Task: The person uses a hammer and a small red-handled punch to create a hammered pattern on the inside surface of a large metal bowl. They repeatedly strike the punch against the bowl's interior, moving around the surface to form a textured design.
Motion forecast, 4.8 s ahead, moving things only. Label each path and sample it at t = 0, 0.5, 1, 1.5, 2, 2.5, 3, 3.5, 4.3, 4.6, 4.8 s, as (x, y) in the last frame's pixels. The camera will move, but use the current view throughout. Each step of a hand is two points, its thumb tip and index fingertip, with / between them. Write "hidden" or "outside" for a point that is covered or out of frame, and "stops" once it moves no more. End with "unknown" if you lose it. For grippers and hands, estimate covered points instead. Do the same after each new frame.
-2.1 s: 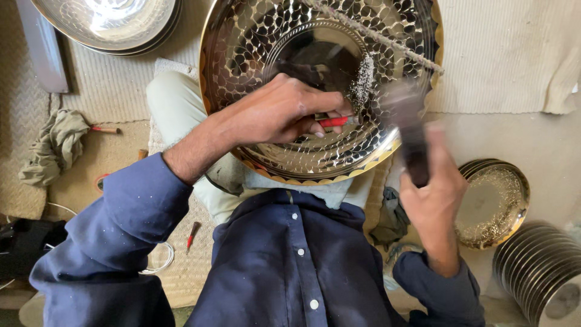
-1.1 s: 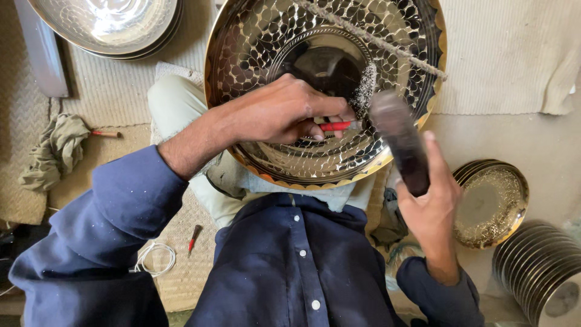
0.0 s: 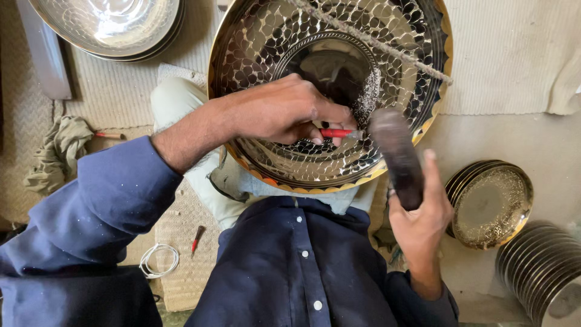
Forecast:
small red-handled punch: (340, 134) (337, 135) (339, 135) (338, 135) (338, 134) (336, 130) (334, 131) (335, 130) (336, 112) (231, 27) outside
dark wooden bar mallet: (400, 160) (422, 162) (436, 160) (410, 164) (391, 164) (399, 160) (425, 163) (415, 162) (397, 164) (411, 181) (382, 202)
left hand: (318, 141)/(355, 126) (317, 145)/(356, 128) (318, 145)/(351, 129) (315, 142)/(356, 131) (316, 141)/(354, 127) (314, 141)/(351, 127) (311, 140)/(351, 128) (310, 136)/(352, 126) (317, 112)/(346, 111) outside (215, 8)/(201, 6)
right hand: (393, 192)/(430, 151) (391, 190)/(437, 154) (387, 195)/(436, 156) (387, 192)/(441, 154) (393, 197)/(426, 158) (388, 195)/(427, 155) (385, 191)/(430, 151) (387, 190)/(439, 153) (392, 193)/(428, 167) (394, 182)/(404, 182) (377, 196)/(385, 188)

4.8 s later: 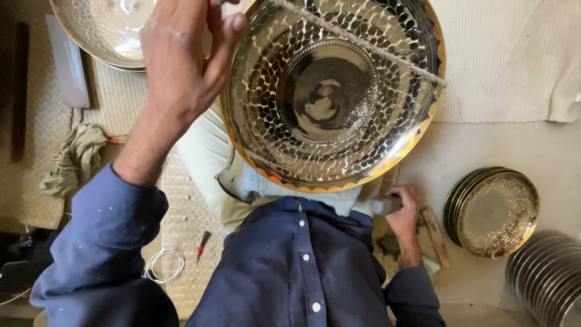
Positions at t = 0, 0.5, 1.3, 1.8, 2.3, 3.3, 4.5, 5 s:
small red-handled punch: (216, 4) (226, 16) (193, 62) (205, 123) (242, 134) (323, 110) (333, 117) (334, 120)
dark wooden bar mallet: (385, 205) (385, 220) (385, 220) (385, 220) (385, 220) (444, 181) (507, 134) (440, 113)
left hand: (226, 20)/(214, 19) (214, 29)/(204, 38) (208, 63)/(184, 84) (212, 121)/(202, 133) (243, 138)/(247, 117) (330, 128)/(325, 93) (330, 131)/(337, 100) (329, 131)/(335, 104)
right hand: (380, 201)/(388, 193) (437, 140)/(464, 122) (442, 94)/(454, 61) (442, 97)/(449, 64) (396, 201)/(393, 178) (374, 179)/(387, 172) (421, 181)/(467, 132) (439, 157)/(464, 115)

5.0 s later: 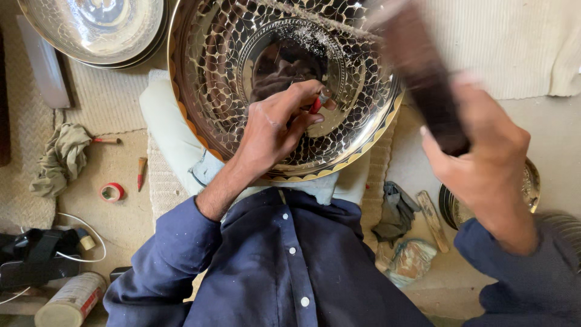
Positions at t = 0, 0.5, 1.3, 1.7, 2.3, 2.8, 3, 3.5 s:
dark wooden bar mallet: (427, 86) (403, 96) (400, 82) (401, 83) (398, 105) (406, 89) (404, 93) (417, 84)
right hand: (433, 133)/(453, 86) (445, 118)/(420, 76) (411, 128)/(427, 61) (420, 122)/(424, 65) (429, 118)/(409, 76) (416, 131)/(431, 64) (416, 135)/(430, 70) (419, 129)/(445, 77)

